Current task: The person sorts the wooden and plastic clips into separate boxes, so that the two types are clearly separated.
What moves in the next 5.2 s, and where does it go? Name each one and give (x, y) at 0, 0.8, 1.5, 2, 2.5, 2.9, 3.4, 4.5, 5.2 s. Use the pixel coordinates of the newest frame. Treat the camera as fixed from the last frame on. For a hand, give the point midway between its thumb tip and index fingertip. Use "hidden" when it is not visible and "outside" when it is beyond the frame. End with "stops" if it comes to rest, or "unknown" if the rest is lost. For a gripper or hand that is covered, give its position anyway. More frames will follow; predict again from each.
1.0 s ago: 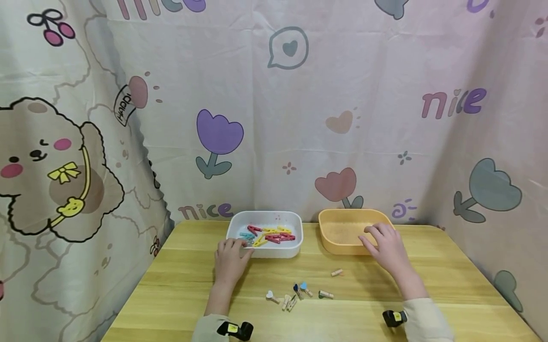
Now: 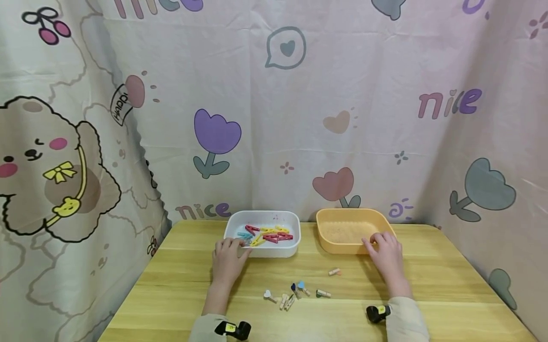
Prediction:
wooden clip with white heart: (269, 295) (269, 295) (269, 295) (269, 295) (269, 295) (269, 295) (271, 295) (286, 268) (305, 247)
left hand: (241, 250) (247, 248) (256, 248) (264, 271) (266, 291) (263, 298) (264, 297) (280, 271) (302, 249)

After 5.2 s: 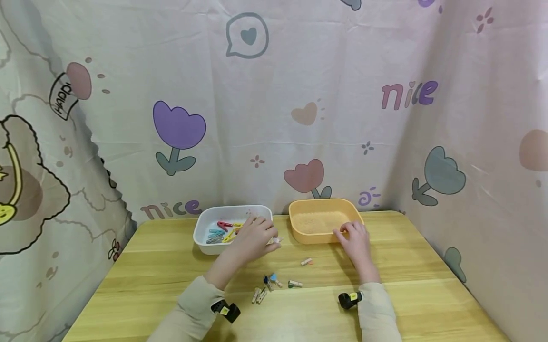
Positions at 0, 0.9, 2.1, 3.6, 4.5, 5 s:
wooden clip with white heart: (276, 241) (299, 211) (305, 198) (300, 226) stops
left hand: (272, 244) (295, 216) (300, 201) (298, 206) (282, 231) (267, 247)

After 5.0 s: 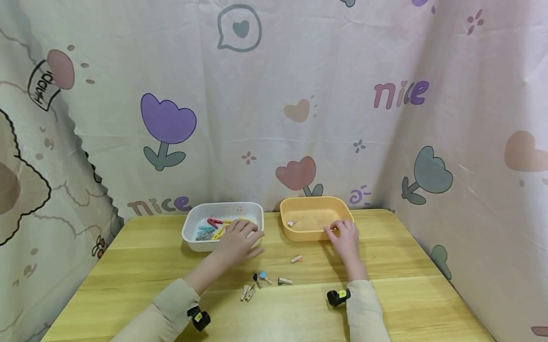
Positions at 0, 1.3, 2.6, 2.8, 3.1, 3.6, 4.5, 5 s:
wooden clip with cream heart: (245, 292) (245, 292) (251, 289) (253, 282) (255, 271) (260, 259) (269, 236) (275, 224)
left hand: (257, 244) (238, 299) (239, 290) (239, 285) (242, 276) (246, 262) (256, 239) (262, 227)

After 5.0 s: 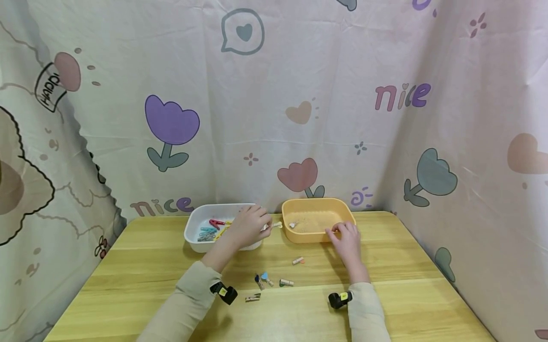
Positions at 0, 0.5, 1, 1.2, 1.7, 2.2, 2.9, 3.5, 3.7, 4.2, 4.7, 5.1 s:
wooden clip with cream heart: (277, 225) (282, 213) (289, 206) (290, 203) (293, 198) (295, 197) (296, 198) (291, 217) stops
left hand: (264, 227) (270, 218) (278, 210) (280, 208) (284, 202) (286, 201) (287, 201) (285, 199) (284, 200) (279, 205) (269, 221) (264, 231)

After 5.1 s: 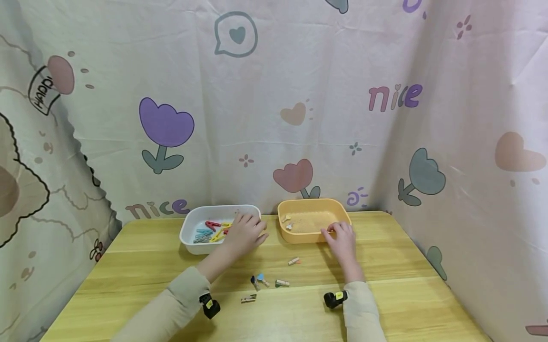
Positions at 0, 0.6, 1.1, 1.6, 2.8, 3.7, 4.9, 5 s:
wooden clip with green heart: (248, 298) (248, 298) (248, 298) (248, 298) (258, 292) (271, 260) (289, 227) (290, 224)
left hand: (260, 233) (249, 256) (242, 280) (240, 299) (248, 295) (260, 266) (280, 232) (281, 230)

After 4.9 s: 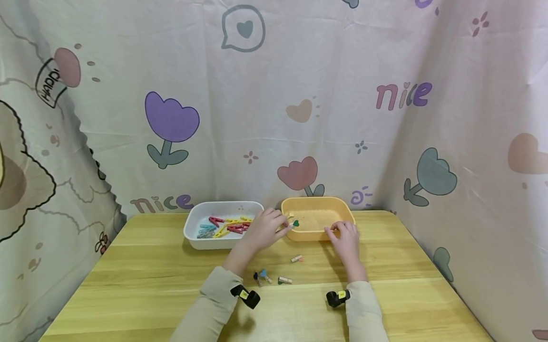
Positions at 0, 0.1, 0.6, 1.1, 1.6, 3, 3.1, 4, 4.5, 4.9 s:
wooden clip with green heart: (293, 225) (295, 222) (298, 209) (298, 201) (298, 198) (306, 214) stops
left hand: (284, 230) (285, 228) (288, 216) (289, 208) (289, 205) (292, 200) (292, 200) (288, 201) (281, 214) (274, 231)

